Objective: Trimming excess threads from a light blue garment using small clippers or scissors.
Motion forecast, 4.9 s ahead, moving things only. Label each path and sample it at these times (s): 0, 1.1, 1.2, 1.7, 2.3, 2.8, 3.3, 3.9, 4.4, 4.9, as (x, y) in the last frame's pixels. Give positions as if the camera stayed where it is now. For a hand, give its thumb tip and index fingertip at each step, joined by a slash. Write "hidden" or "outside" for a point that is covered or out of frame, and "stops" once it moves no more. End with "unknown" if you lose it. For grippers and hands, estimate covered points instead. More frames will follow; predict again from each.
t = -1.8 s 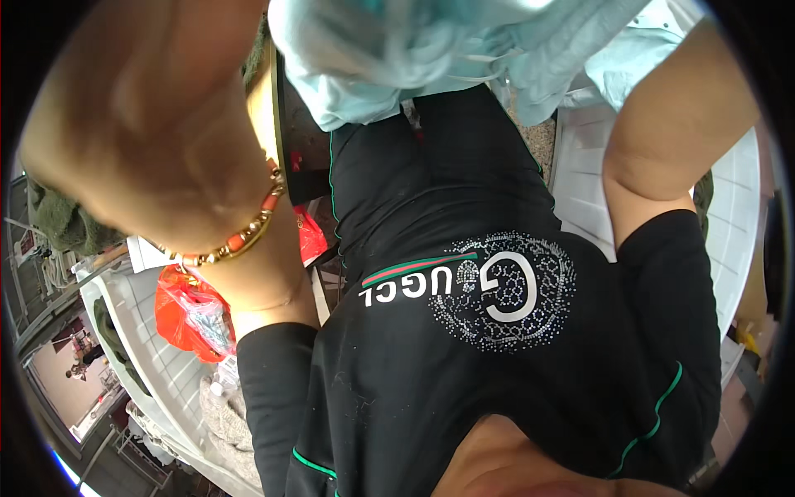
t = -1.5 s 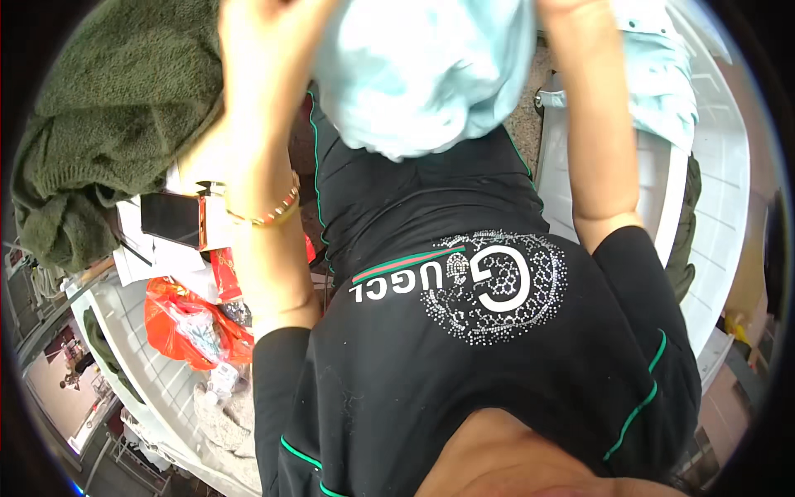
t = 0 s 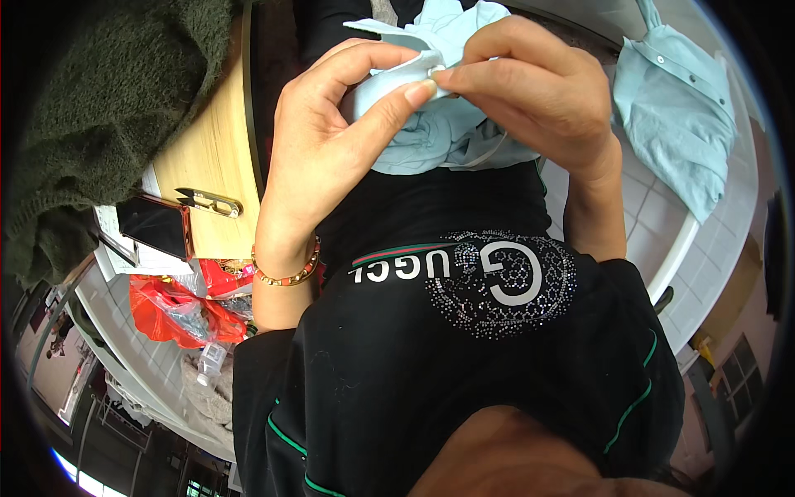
light blue buttoned garment: (429, 106) (438, 99) (443, 99) (455, 98) (450, 95) (437, 93) (451, 95) (433, 86) (447, 94) (443, 101)
left hand: (417, 88)/(421, 72) (406, 78)/(403, 58) (406, 78)/(407, 59) (418, 83)/(423, 67) (415, 81)/(412, 55) (383, 55)/(370, 37) (376, 104)/(381, 105) (386, 66)/(392, 57) (427, 79)/(430, 69) (427, 91)/(415, 62)
right hand: (459, 84)/(449, 75) (448, 74)/(443, 52) (452, 77)/(446, 53) (468, 86)/(477, 71) (475, 73)/(481, 53) (489, 56)/(485, 28) (577, 70)/(552, 51) (490, 129)/(463, 113) (485, 102)/(472, 83) (456, 78)/(431, 47)

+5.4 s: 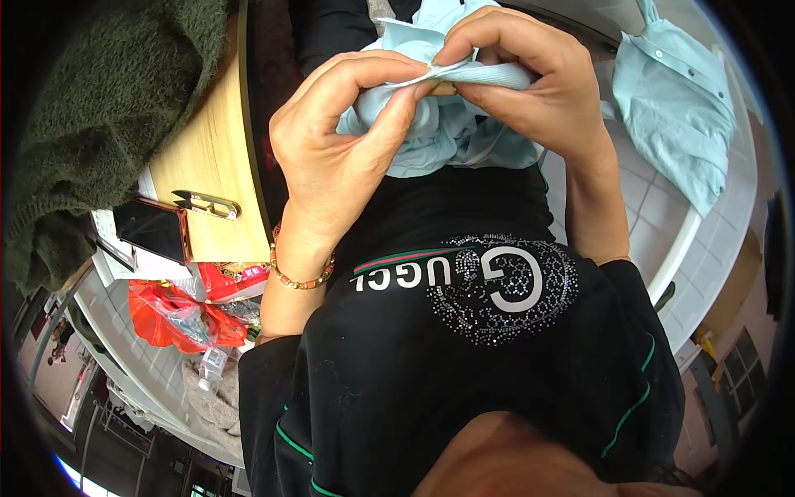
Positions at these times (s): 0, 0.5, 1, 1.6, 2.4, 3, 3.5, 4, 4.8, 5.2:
light blue buttoned garment: (437, 102) (457, 87) (466, 90) (477, 90) (473, 92) (453, 92) (458, 107) (456, 104) (471, 89) (470, 96)
left hand: (414, 88)/(412, 69) (427, 85)/(438, 71) (385, 91)/(388, 85) (383, 90)/(387, 79) (443, 85)/(449, 71) (444, 113)/(439, 71) (430, 101)/(429, 70) (431, 99)/(429, 75) (428, 84)/(423, 72) (414, 121)/(408, 109)
right hand: (470, 92)/(466, 57) (484, 94)/(488, 66) (571, 69)/(559, 53) (605, 67)/(599, 47) (500, 116)/(494, 99) (494, 104)/(487, 86) (494, 86)/(494, 86) (484, 99)/(470, 57) (492, 104)/(481, 74) (599, 61)/(582, 33)

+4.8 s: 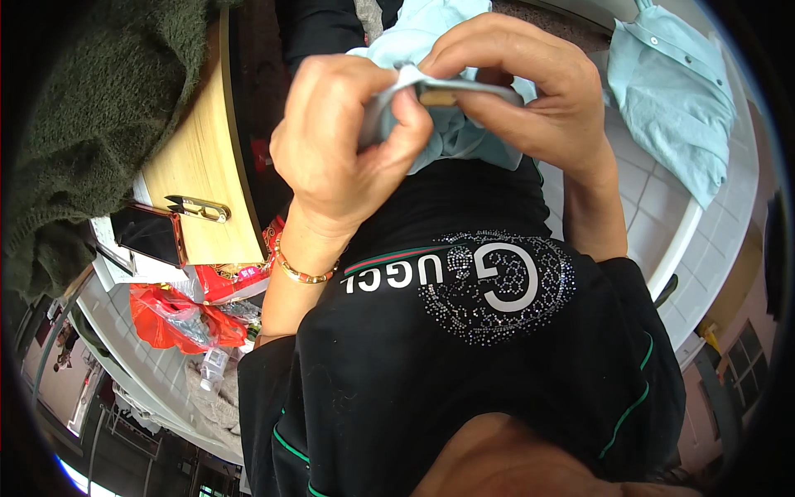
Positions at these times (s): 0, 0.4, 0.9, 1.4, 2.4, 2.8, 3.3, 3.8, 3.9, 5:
light blue buttoned garment: (441, 81) (449, 89) (428, 82) (418, 66) (396, 65) (388, 77) (400, 60) (390, 48) (392, 52) (434, 75)
left hand: (398, 80)/(390, 68) (392, 118)/(386, 106) (198, 105)/(210, 61) (396, 58)/(406, 47) (408, 77)/(396, 35) (396, 72)/(384, 42) (407, 89)/(405, 66) (401, 85)/(408, 64) (402, 77)/(399, 48) (356, 82)/(346, 85)
right hand: (466, 95)/(450, 65) (584, 45)/(565, 17) (690, 68)/(682, 28) (464, 91)/(453, 78) (444, 58)/(448, 29) (434, 52)/(423, 25) (459, 81)/(450, 53) (458, 76)/(446, 56) (464, 74)/(454, 53) (587, 30)/(576, 10)

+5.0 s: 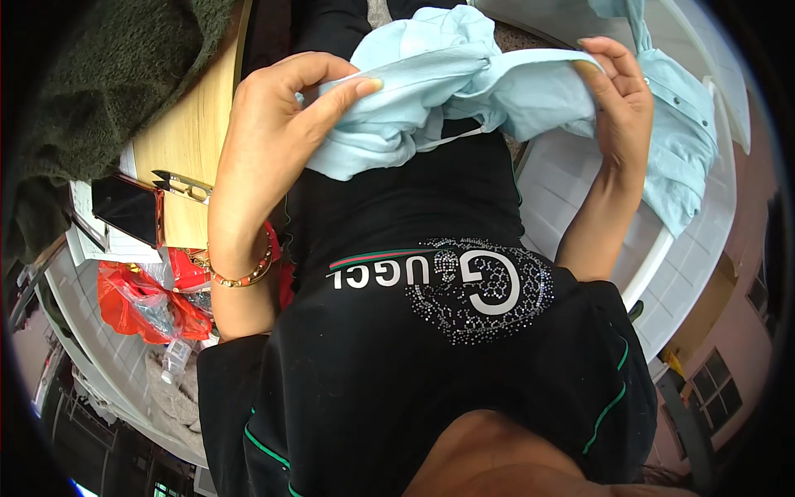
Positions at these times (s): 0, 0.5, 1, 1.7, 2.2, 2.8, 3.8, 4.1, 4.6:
light blue buttoned garment: (441, 89) (450, 94) (455, 91) (435, 80) (433, 76) (436, 63) (445, 75) (425, 78) (429, 88)
left hand: (371, 84)/(359, 85) (430, 69)/(436, 50) (456, 99)/(462, 66) (430, 102)/(435, 78) (427, 98)/(439, 83) (428, 95)/(449, 86) (364, 38)/(367, 36) (391, 32)/(408, 28) (432, 75)/(442, 70)
right hand: (587, 67)/(580, 48) (503, 149)/(486, 138) (496, 105)/(494, 86) (486, 98)/(483, 68) (478, 87)/(490, 70) (485, 93)/(480, 57) (601, 59)/(591, 35) (528, 111)/(515, 87) (470, 102)/(455, 86)

